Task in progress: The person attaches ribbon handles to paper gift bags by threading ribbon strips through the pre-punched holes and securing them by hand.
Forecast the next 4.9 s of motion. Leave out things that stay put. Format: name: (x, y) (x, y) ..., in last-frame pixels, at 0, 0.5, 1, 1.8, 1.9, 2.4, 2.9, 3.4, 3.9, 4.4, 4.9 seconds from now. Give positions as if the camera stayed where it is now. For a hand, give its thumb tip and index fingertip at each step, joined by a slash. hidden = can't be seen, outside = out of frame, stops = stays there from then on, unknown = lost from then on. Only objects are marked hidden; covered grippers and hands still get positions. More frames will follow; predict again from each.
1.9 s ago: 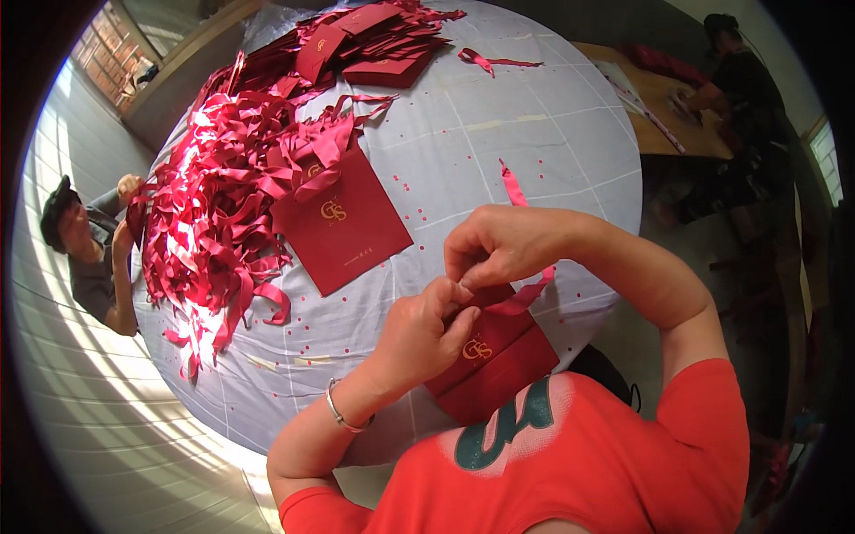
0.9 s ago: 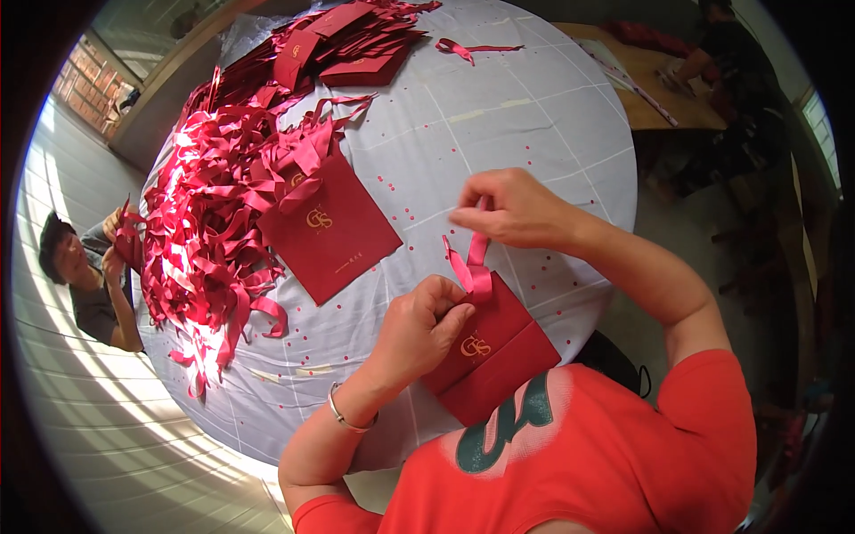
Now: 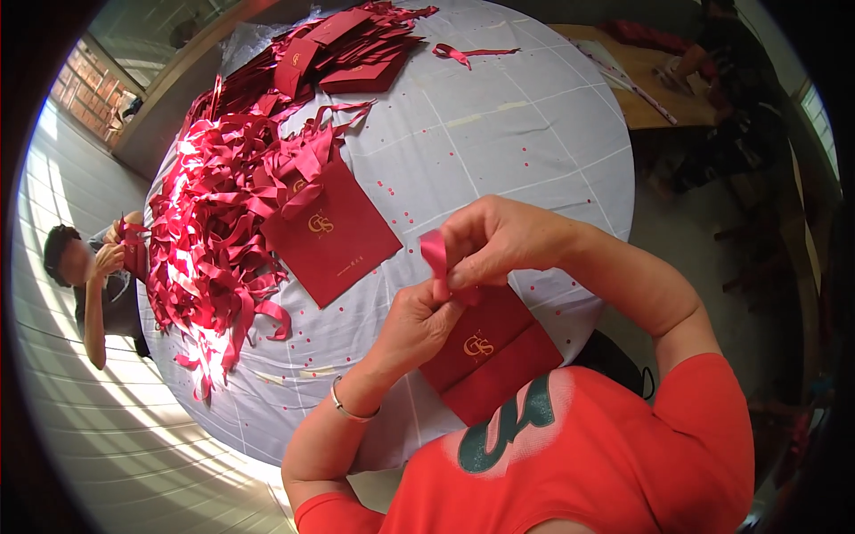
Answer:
red paper gift bag with gold logo: (490, 350) (490, 351) (492, 349) (474, 357) (476, 357) (479, 357) (471, 365) (464, 372) (481, 356) (491, 352) (493, 352)
pink-red satin ribbon strip: (437, 258) (422, 234) (472, 219) (496, 335) (504, 334) (507, 331) (454, 275) (456, 276) (491, 329) (494, 335) (486, 337)
left hand: (463, 298)/(472, 287) (468, 300)/(471, 296) (469, 301)/(462, 300) (430, 318)/(443, 302) (429, 322)/(443, 306) (423, 332)/(436, 329) (429, 332)/(435, 335) (430, 332)/(437, 333) (430, 342)/(436, 326) (438, 351)/(440, 343) (430, 350)/(436, 348)
right hand: (454, 280)/(449, 275) (412, 275)/(409, 278) (485, 126)/(444, 135) (457, 309)/(447, 300) (462, 307)/(454, 298) (470, 301)/(463, 295) (462, 332)/(455, 331) (453, 339)/(457, 337) (447, 275)/(441, 275) (441, 325)/(417, 321) (436, 340)/(408, 340)

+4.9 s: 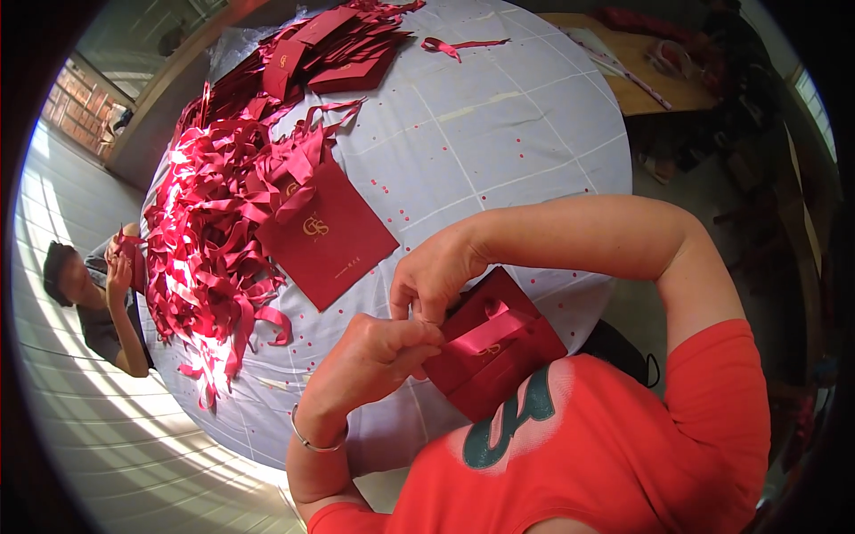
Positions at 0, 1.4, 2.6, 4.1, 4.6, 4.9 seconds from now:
red paper gift bag with gold logo: (494, 347) (504, 351) (501, 346) (508, 335) (461, 345) (469, 341)
pink-red satin ribbon strip: (486, 332) (448, 287) (447, 276) (458, 265) (480, 280) (482, 277)
left hand: (430, 348)/(436, 346) (450, 340)/(440, 333) (446, 336)/(437, 324) (457, 328)/(445, 318) (440, 296)/(456, 256) (449, 344)/(453, 334)
right hand: (436, 338)/(408, 338) (470, 299)/(471, 292) (498, 293)/(488, 288) (458, 246)/(455, 243) (513, 284)/(511, 278) (514, 279)/(511, 272)

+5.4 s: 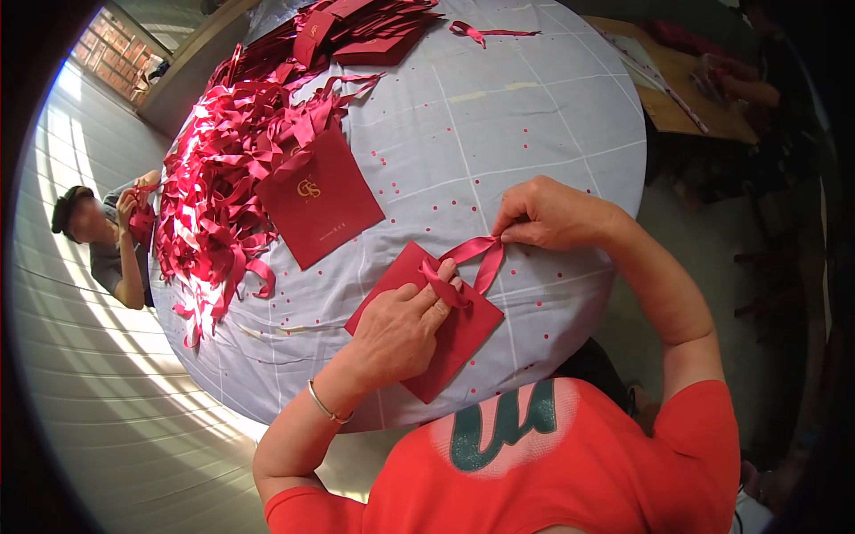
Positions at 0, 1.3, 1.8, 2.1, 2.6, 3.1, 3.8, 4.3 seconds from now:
red paper gift bag with gold logo: (434, 324) (429, 301) (444, 332) (452, 297) (467, 300) (465, 301) (461, 309) (463, 311)
pink-red satin ribbon strip: (486, 250) (514, 247) (443, 236) (437, 203) (445, 207) (444, 205) (450, 206) (454, 208)
pink-red satin ribbon strip: (481, 33) (481, 33) (481, 33) (481, 33) (471, 35) (487, 38) (460, 172) (483, 159)
left hand: (425, 323)/(455, 282) (469, 361)/(455, 304) (373, 329)/(370, 294) (391, 309)/(364, 279) (445, 286)/(440, 264) (449, 278)/(446, 257) (451, 273)/(447, 240) (455, 261)/(455, 244)
right hand: (507, 240)/(499, 237) (547, 229)/(541, 230) (492, 173)/(488, 156) (489, 50)/(491, 56) (495, 45)/(484, 46) (490, 71)/(486, 71) (519, 234)/(509, 231) (490, 259)/(483, 248)

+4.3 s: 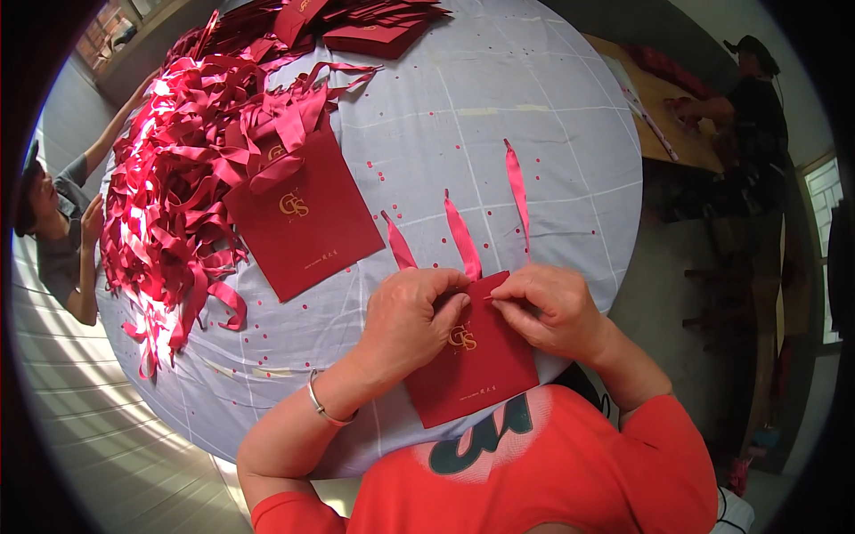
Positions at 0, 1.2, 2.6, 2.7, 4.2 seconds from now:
pink-red satin ribbon strip: (518, 200) (522, 210) (532, 305) (532, 305) (514, 270)
left hand: (461, 300)/(461, 280) (457, 298)/(454, 285) (475, 324)/(479, 313) (475, 325)/(479, 314) (468, 313)/(465, 300)
right hand: (503, 301)/(500, 292) (487, 302)/(487, 295) (487, 307)/(500, 301) (490, 307)/(506, 300) (489, 176)/(505, 181)

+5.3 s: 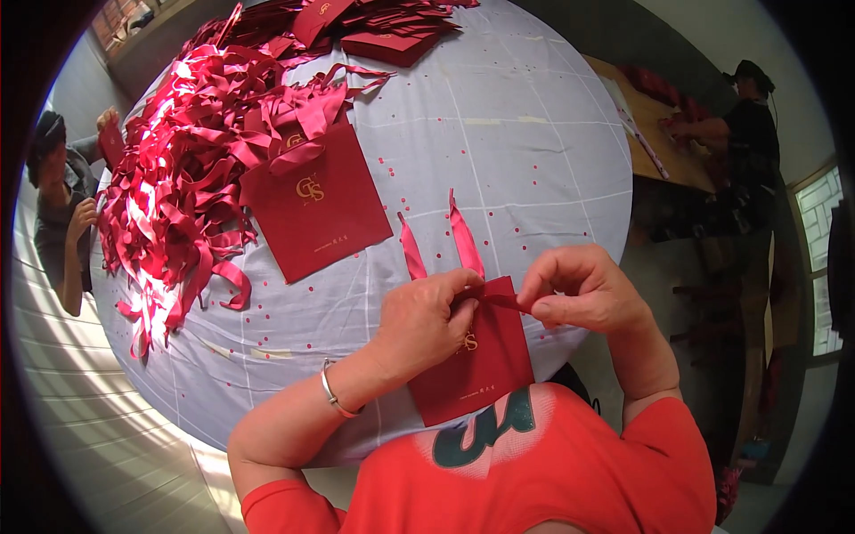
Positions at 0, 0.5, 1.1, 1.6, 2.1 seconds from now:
pink-red satin ribbon strip: (508, 302) (512, 289) (495, 326) (497, 330) (486, 341)
left hand: (472, 301)/(475, 282) (473, 298)/(479, 280) (451, 287)/(466, 271) (411, 310)/(436, 293) (413, 316)/(420, 315)
right hand: (535, 311)/(529, 303) (544, 311)/(541, 290) (485, 291)/(481, 282) (473, 293)/(477, 285) (471, 302)/(468, 292)

